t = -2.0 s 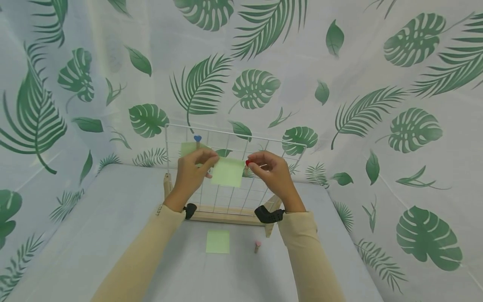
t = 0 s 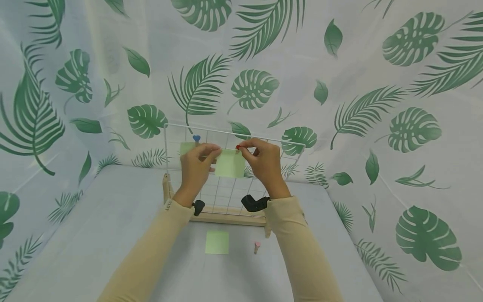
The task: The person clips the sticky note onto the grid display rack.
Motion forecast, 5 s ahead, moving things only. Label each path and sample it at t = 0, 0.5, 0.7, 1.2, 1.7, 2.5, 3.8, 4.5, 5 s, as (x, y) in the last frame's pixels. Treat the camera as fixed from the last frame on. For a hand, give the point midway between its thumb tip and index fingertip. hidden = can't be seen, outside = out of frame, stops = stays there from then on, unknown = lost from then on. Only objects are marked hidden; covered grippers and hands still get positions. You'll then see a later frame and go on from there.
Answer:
left hand: (229, 150) (229, 149) (229, 149) (229, 148) (227, 150) (228, 158) (229, 176) (229, 184) (227, 187)
right hand: (249, 145) (247, 145) (246, 145) (245, 142) (251, 146) (250, 159) (255, 177) (259, 184) (262, 189)

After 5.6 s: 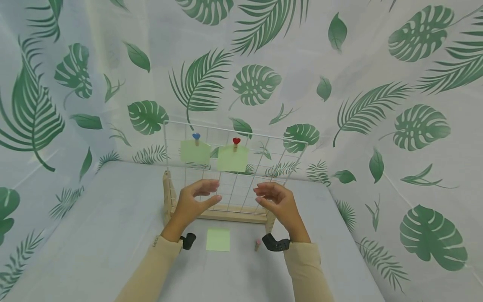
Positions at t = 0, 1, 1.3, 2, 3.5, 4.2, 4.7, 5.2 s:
left hand: (228, 190) (229, 198) (230, 200) (228, 206) (225, 217) (224, 219) (224, 220) (222, 223)
right hand: (265, 193) (266, 200) (266, 203) (267, 207) (266, 221) (266, 224) (266, 227) (267, 231)

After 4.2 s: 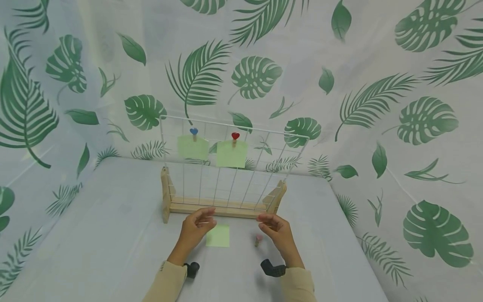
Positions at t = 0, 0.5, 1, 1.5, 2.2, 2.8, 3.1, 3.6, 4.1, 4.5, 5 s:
pink heart clothespin: (258, 240) (258, 240) (258, 240) (258, 240) (257, 239) (253, 241) (252, 240) (253, 241) (257, 239) (261, 233) (263, 229)
left hand: (224, 215) (224, 217) (222, 219) (220, 220) (218, 224) (217, 226) (217, 226) (217, 227) (219, 225) (221, 219) (225, 217)
right hand: (266, 220) (267, 224) (268, 227) (268, 231) (267, 235) (267, 239) (264, 236) (263, 239) (267, 234) (268, 229) (271, 226)

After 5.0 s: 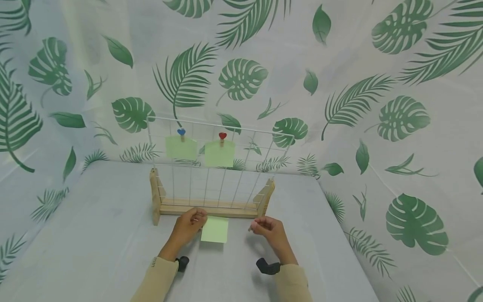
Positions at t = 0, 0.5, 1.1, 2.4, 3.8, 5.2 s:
light green sticky note: (215, 230) (218, 229) (220, 223) (223, 215) (227, 208) (231, 202)
pink heart clothespin: (252, 226) (253, 222) (255, 216) (259, 205) (261, 199) (261, 192)
left hand: (215, 216) (218, 217) (220, 211) (223, 201) (227, 193) (232, 187)
right hand: (260, 224) (261, 220) (262, 214) (267, 202) (268, 195) (268, 188)

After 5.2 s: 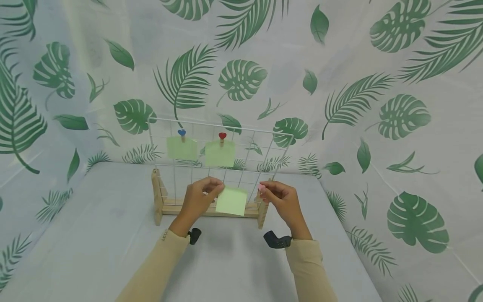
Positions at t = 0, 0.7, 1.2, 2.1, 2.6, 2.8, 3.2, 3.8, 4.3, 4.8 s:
light green sticky note: (232, 201) (234, 196) (236, 193) (240, 189) (243, 186) (244, 184) (247, 180) (248, 175) (250, 172) (252, 168)
pink heart clothespin: (261, 191) (264, 187) (264, 183) (265, 180) (267, 178) (268, 177) (268, 173) (269, 168) (271, 164) (271, 159)
left hand: (232, 186) (235, 181) (237, 178) (241, 175) (244, 171) (244, 170) (246, 166) (247, 160) (250, 158) (252, 155)
right hand: (269, 187) (270, 183) (271, 179) (273, 177) (275, 174) (275, 172) (275, 168) (276, 164) (279, 160) (280, 155)

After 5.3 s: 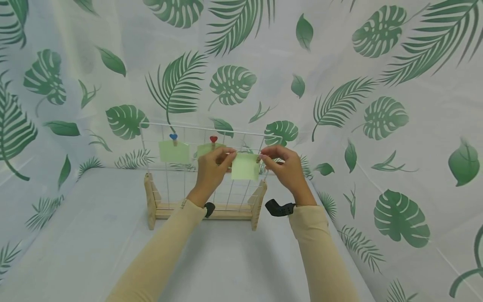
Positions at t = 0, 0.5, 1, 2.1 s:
pink heart clothespin: (260, 158) (260, 155) (258, 149) (252, 145)
right hand: (269, 155) (269, 154) (269, 146) (261, 141)

